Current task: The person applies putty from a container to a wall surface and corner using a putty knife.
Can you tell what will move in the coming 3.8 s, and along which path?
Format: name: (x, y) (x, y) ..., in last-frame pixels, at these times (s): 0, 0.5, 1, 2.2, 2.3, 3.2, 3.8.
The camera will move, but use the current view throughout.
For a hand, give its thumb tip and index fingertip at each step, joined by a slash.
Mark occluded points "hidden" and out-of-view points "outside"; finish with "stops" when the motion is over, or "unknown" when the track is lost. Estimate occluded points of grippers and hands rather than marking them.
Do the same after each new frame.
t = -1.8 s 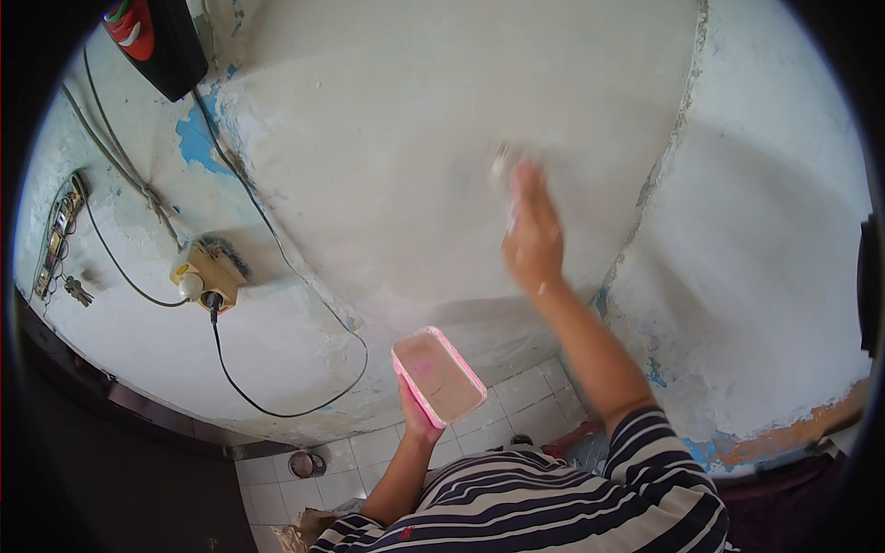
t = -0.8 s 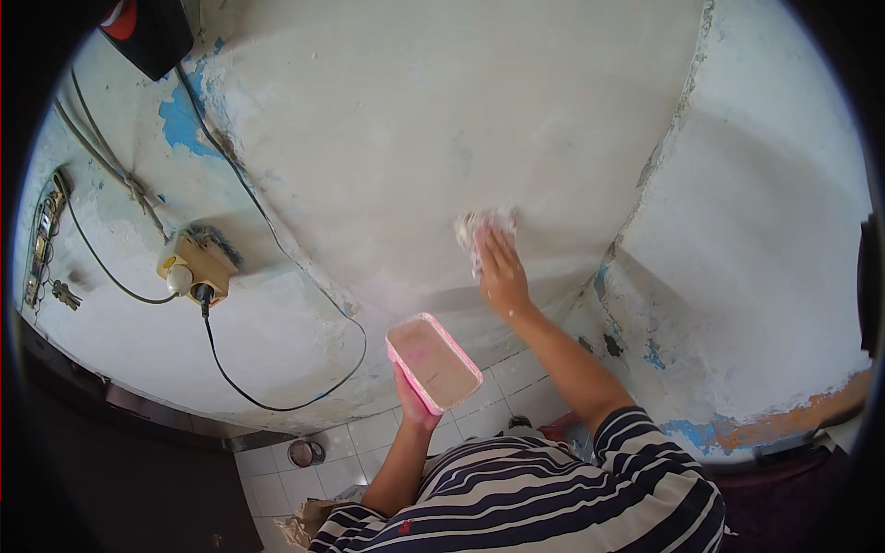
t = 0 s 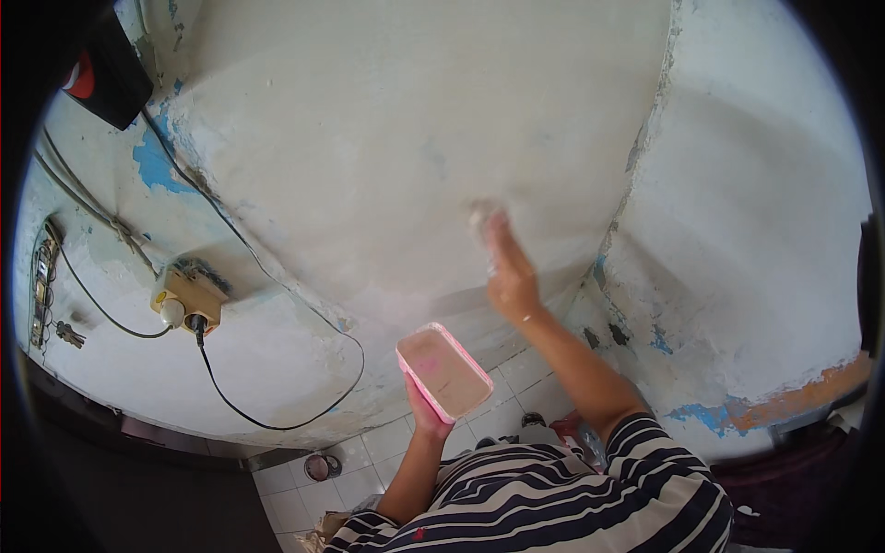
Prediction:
pink rectangular putty container: (444, 372) (445, 378) (446, 375) (428, 373) (427, 371) (413, 349) (399, 342)
red putty knife: (481, 221) (483, 230) (507, 60) (498, 106) (467, 102) (441, 342) (420, 382)
right hand: (499, 256)/(495, 219) (486, 262)/(480, 231) (499, 103)/(499, 61) (506, 146)/(507, 100) (467, 146)/(458, 106) (464, 361)/(447, 335) (463, 400)/(434, 380)

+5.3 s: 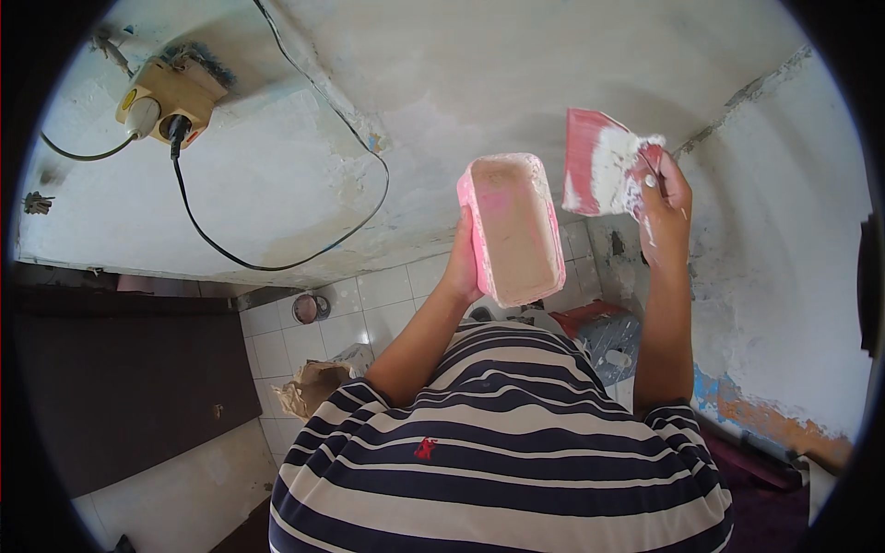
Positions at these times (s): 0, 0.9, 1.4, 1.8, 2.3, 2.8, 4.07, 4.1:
pink rectangular putty container: (512, 228) (494, 221) (486, 213) (479, 206) (527, 208) (572, 221) (572, 254) (569, 255)
red putty knife: (608, 166) (540, 197) (518, 186) (511, 189) (566, 191) (584, 225) (582, 236) (580, 239)
left hand: (461, 207)/(506, 200) (442, 210)/(484, 194) unknown
right hand: (640, 165)/(634, 151) (568, 215)/(569, 198) (543, 212)/(540, 192) (530, 211)/(524, 196) (587, 215)/(592, 209) (599, 227)/(595, 212) (598, 241)/(597, 227) (596, 243)/(595, 229)

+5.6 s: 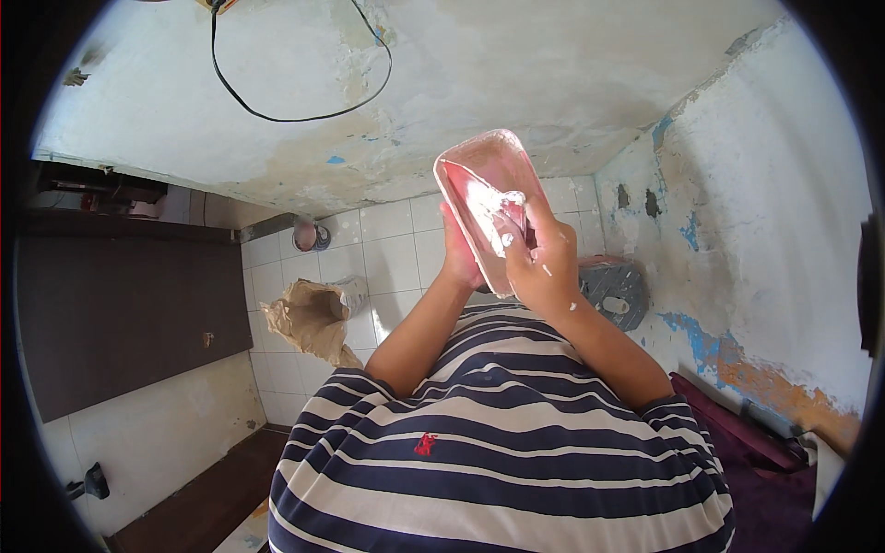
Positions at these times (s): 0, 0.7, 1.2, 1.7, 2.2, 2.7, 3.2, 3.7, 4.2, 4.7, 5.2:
pink rectangular putty container: (491, 207) (484, 209) (492, 205) (496, 225) (528, 245) (557, 263) (586, 302) (592, 314) (583, 307) (603, 317) (599, 307)
red putty knife: (487, 207) (505, 214) (497, 220) (493, 247) (508, 254) (536, 269) (557, 317) stops
left hand: (427, 202)/(492, 175) (426, 206)/(478, 179) (436, 202)/(479, 175) (444, 218)/(488, 197) unknown
right hand: (506, 222)/(513, 218) (531, 233)/(537, 228) (523, 237)/(528, 230) (512, 255)/(517, 245) (529, 256)/(541, 231) (584, 262)/(601, 235) (657, 295)/(660, 287) (637, 318)/(644, 313) (622, 321)/(633, 315) (622, 324)/(630, 313) (620, 325)/(626, 322)

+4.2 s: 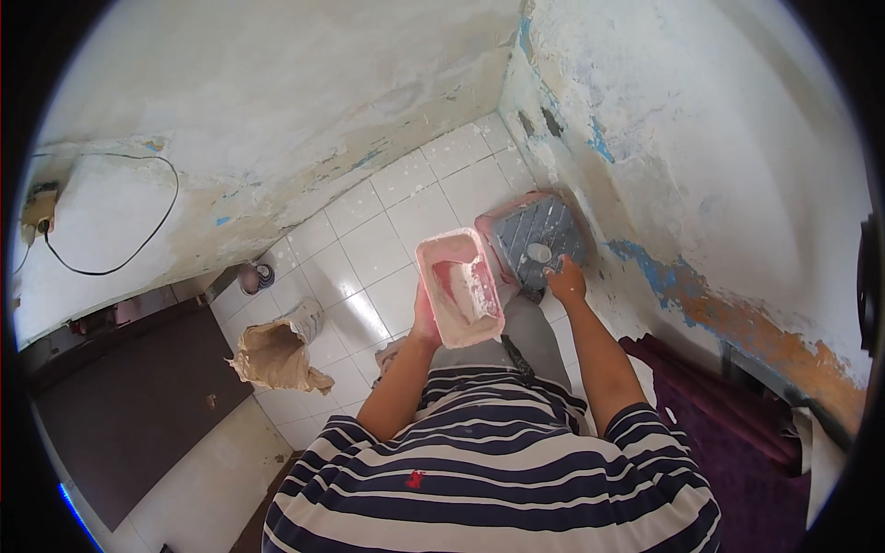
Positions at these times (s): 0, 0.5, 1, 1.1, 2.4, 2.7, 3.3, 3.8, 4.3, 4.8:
pink rectangular putty container: (460, 286) (490, 290) (497, 272) (484, 271) (495, 223) (480, 230) (463, 210) (447, 221) stops
plastic stool with gray top: (536, 242) (540, 236) (538, 240) (534, 244) (535, 236) (524, 226) (508, 207) (497, 188) (488, 172) (488, 172)
left hand: (421, 268)/(454, 259) (454, 278)/(485, 264) (465, 261)/(490, 250) (454, 260)/(476, 251) (471, 208)/(491, 207) (458, 214)/(478, 212) (447, 201)/(471, 195) (433, 210)/(456, 206) (433, 211)/(454, 206) (420, 214)/(446, 205)
right hand: (547, 270)/(562, 258) (550, 272)/(559, 256) (559, 268)/(568, 261) (559, 269)/(569, 268) (561, 251)/(564, 256) (552, 242)/(557, 245) (537, 225)/(545, 229) (526, 205)/(537, 210) (517, 187)/(529, 189) (483, 182)/(507, 153)

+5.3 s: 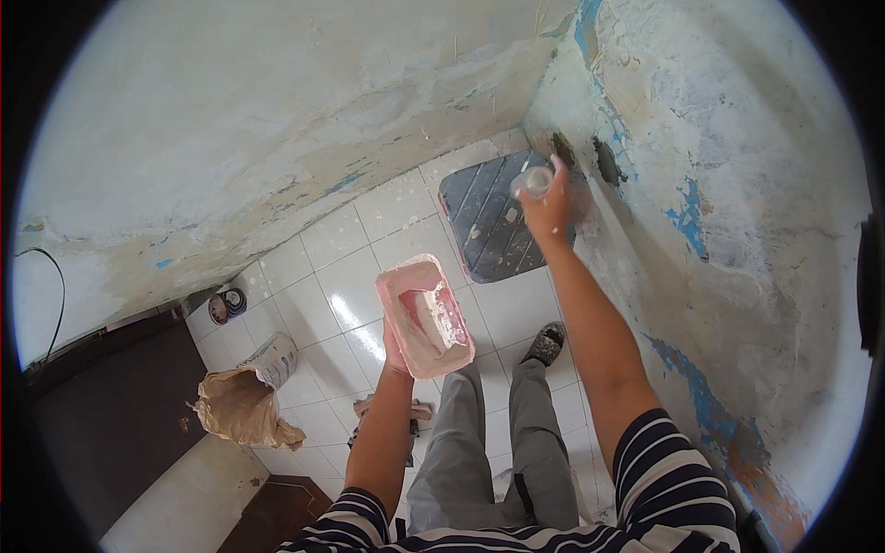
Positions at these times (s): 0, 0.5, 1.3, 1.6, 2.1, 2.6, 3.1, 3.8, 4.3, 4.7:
pink rectangular putty container: (425, 315) (419, 322) (377, 308) (325, 279) (294, 381) (324, 422) (359, 462) outside (319, 519) (359, 334)
red putty knife: (431, 317) (431, 317) (431, 317) (431, 317) (431, 317) (431, 317) (431, 317) (431, 317) (470, 116) (488, 153)
small clear plastic cup: (535, 181) (539, 163) (533, 169) stops
left hand: (387, 301)/(425, 286) (382, 310)/(420, 293) (315, 288)/(384, 257) (233, 263)/(320, 194) (156, 396)/(200, 260) unknown
right hand: (516, 191)/(554, 157) (521, 172)/(545, 150) (589, 321)/(641, 304) (632, 324)/(665, 296) (697, 324)/(710, 274) (680, 317)/(682, 273) (678, 324)/(678, 275) unknown

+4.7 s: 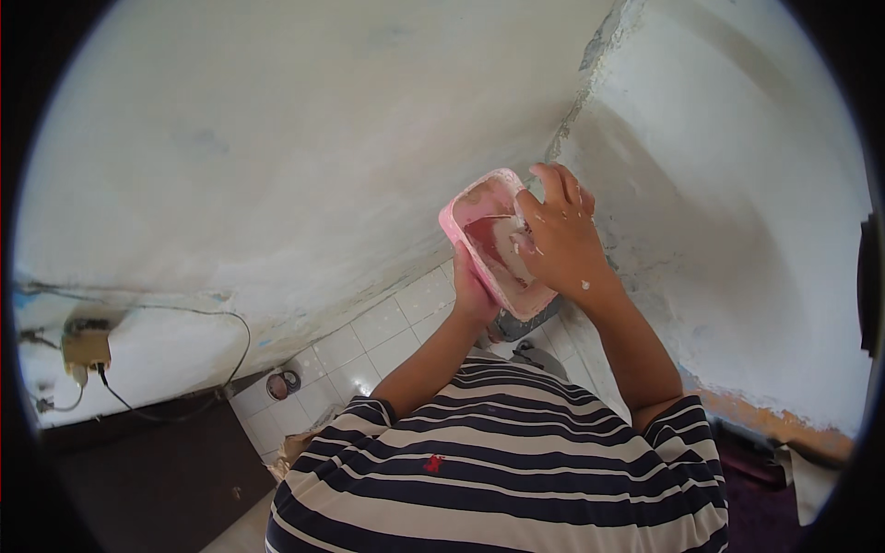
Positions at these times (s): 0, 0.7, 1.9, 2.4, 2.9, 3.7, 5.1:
pink rectangular putty container: (498, 245) (484, 211) (513, 213) (504, 204) (507, 209) (477, 208) (439, 229)
red putty knife: (502, 245) (514, 226) (523, 199) (526, 200) (517, 203) (525, 190) (546, 53)
left hand: (454, 242)/(489, 219) (437, 219)/(474, 189) (465, 210)/(498, 182) (453, 192)/(496, 170) (465, 189)/(503, 183) (433, 189)/(474, 180) (391, 218)/(424, 202)
right hand: (525, 241)/(519, 203) (535, 231)/(521, 193) (548, 214)/(549, 176) (552, 209)/(552, 188) (533, 214)/(535, 191) (544, 196)/(543, 177) (539, 84)/(556, 45)

